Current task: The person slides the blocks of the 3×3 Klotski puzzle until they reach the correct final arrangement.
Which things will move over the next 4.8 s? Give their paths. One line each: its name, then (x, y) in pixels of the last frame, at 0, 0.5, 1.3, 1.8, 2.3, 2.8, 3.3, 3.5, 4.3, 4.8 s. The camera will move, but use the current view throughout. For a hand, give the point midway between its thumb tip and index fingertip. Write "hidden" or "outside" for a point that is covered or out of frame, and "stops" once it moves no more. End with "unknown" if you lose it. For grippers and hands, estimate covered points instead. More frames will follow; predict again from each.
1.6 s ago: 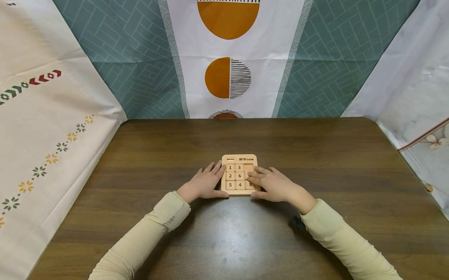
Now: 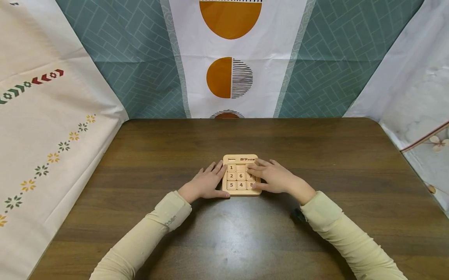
wooden tile numbered 1: (232, 167) (232, 167) (232, 167) (232, 167) (232, 167) (232, 167) (231, 171) (231, 176) stops
right hand: (247, 179) (242, 182) (239, 181) (234, 183) (238, 186) (236, 180) (230, 184) (231, 188) unknown

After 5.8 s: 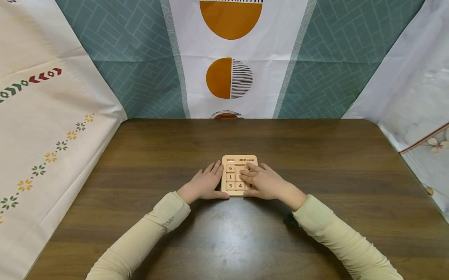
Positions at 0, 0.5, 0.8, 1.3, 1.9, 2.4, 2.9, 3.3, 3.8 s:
wooden tile numbered 7: hidden hidden hidden (250, 177) (242, 177) stops
wooden tile numbered 8: (250, 186) (250, 186) (250, 186) (250, 186) (250, 186) (250, 185) (250, 182) (249, 177) (249, 176)

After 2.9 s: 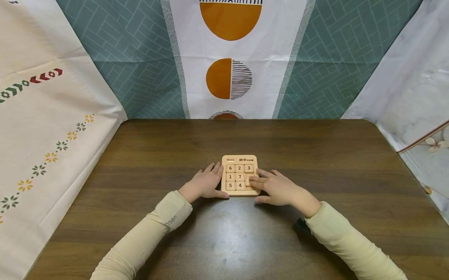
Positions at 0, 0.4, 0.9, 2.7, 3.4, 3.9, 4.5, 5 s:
wooden tile numbered 5: (230, 185) (230, 185) (230, 185) (230, 185) (234, 185) (240, 185) stops
right hand: (249, 192) (249, 188) (243, 198) (235, 198) (235, 199) (243, 198) stops

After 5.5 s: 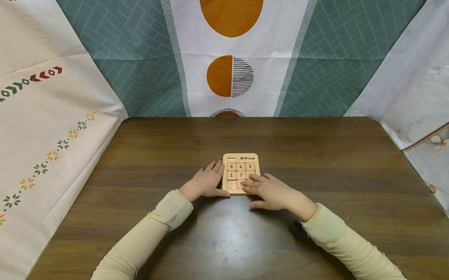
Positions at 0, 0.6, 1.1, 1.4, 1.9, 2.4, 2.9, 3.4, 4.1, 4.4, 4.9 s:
wooden tile numbered 1: (232, 175) (232, 175) (231, 178) (231, 183) (231, 184) (231, 184) (231, 184) (231, 184) (242, 184) hidden hidden
wooden tile numbered 7: (241, 175) (241, 175) (240, 175) (240, 175) (240, 175) (231, 175) (232, 175) (232, 175) (232, 175) (232, 175) (232, 180)

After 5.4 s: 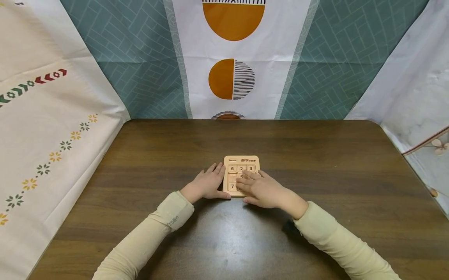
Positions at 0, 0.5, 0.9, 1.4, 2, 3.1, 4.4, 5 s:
wooden tile numbered 4: hidden hidden hidden hidden (251, 186) (242, 186) stops
wooden tile numbered 8: (251, 177) (251, 177) (251, 177) (251, 177) (251, 177) (252, 180) (252, 186) (252, 186)
right hand: (237, 193) (238, 188) (235, 192) (240, 190) (252, 195) (251, 192) (249, 188) (239, 180)

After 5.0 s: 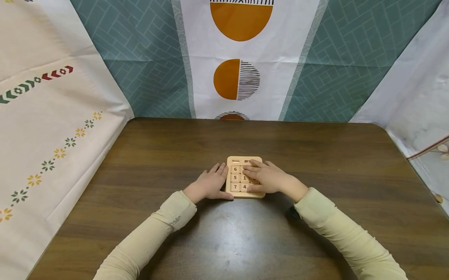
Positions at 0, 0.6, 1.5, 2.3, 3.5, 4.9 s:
wooden tile numbered 1: (245, 178) (245, 178) (245, 170) (245, 169) hidden (238, 170)
wooden tile numbered 2: (245, 170) (254, 170) hidden (254, 169) hidden hidden
right hand: (243, 180) (253, 181) (246, 180) (245, 189) (236, 188) (237, 180)

